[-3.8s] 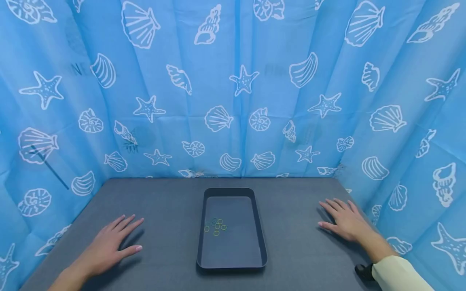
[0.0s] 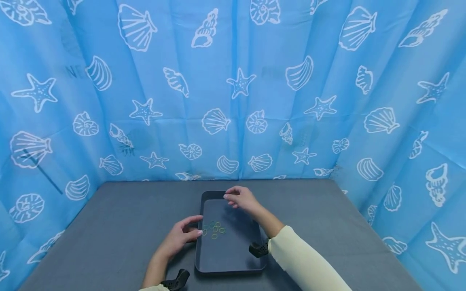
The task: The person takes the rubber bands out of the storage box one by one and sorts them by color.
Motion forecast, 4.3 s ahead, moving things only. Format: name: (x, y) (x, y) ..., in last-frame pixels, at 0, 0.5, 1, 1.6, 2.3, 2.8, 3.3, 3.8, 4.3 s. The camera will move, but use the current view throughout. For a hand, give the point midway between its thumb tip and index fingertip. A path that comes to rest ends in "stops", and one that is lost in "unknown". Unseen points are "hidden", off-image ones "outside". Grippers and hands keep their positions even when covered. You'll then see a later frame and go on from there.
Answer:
green rubber band: (213, 225) (213, 225) (213, 225) (213, 225) (213, 224) (213, 223) (214, 222) (215, 218) (222, 204)
right hand: (230, 195) (223, 202) (219, 213) (218, 219) (218, 222) (218, 222) (218, 219) (220, 214) (226, 202)

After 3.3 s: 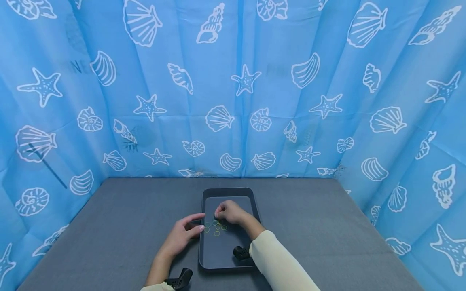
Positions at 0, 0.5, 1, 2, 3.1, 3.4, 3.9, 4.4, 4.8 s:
green rubber band: (216, 220) (218, 215) (225, 202) (244, 185) (261, 200) (263, 205) (267, 206) (270, 206) (271, 205)
right hand: (221, 216) (222, 212) (229, 200) (249, 182) (265, 197) (268, 201) (272, 203) stops

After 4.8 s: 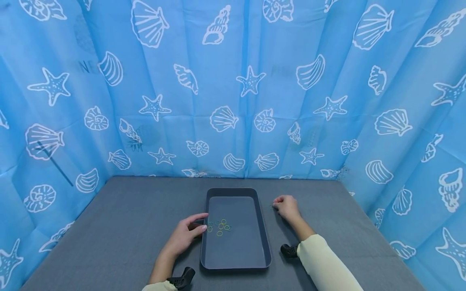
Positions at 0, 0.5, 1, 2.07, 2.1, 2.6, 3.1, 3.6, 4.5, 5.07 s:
right hand: (279, 204) (279, 199) (270, 193) (242, 194) (241, 195) (232, 205) (229, 213) (226, 218) stops

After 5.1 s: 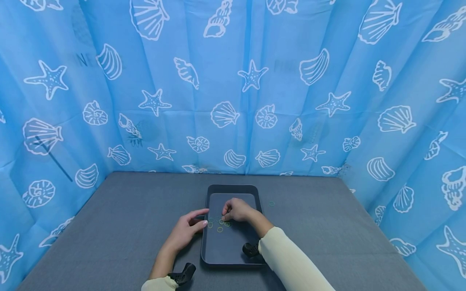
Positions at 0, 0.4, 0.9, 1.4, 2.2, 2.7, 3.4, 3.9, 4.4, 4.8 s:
yellow rubber band: (224, 219) (223, 219) (224, 220) (225, 216) (231, 199) (249, 189) (269, 197) (275, 202) stops
right hand: (228, 218) (229, 219) (229, 218) (229, 216) (236, 197) (254, 188) (275, 197) (281, 201) stops

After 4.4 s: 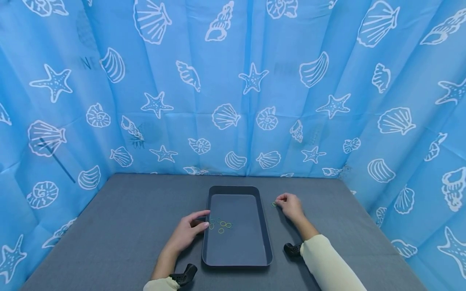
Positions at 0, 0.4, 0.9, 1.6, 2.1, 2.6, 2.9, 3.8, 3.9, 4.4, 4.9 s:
right hand: (282, 202) (280, 203) (280, 204) (281, 204) (282, 208) (280, 210) (280, 211) (280, 195) (277, 192) (260, 188) (244, 192)

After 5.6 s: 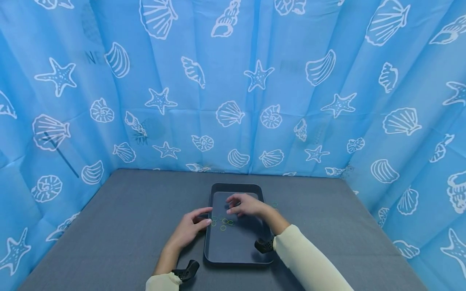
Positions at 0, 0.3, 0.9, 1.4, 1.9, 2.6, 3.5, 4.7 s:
yellow rubber band: (230, 222) (230, 222) (230, 222) (230, 222) (230, 222) (231, 217) (251, 192) (277, 204)
right hand: (231, 207) (232, 214) (233, 221) (234, 222) (234, 222) (235, 215) (256, 190) (282, 203)

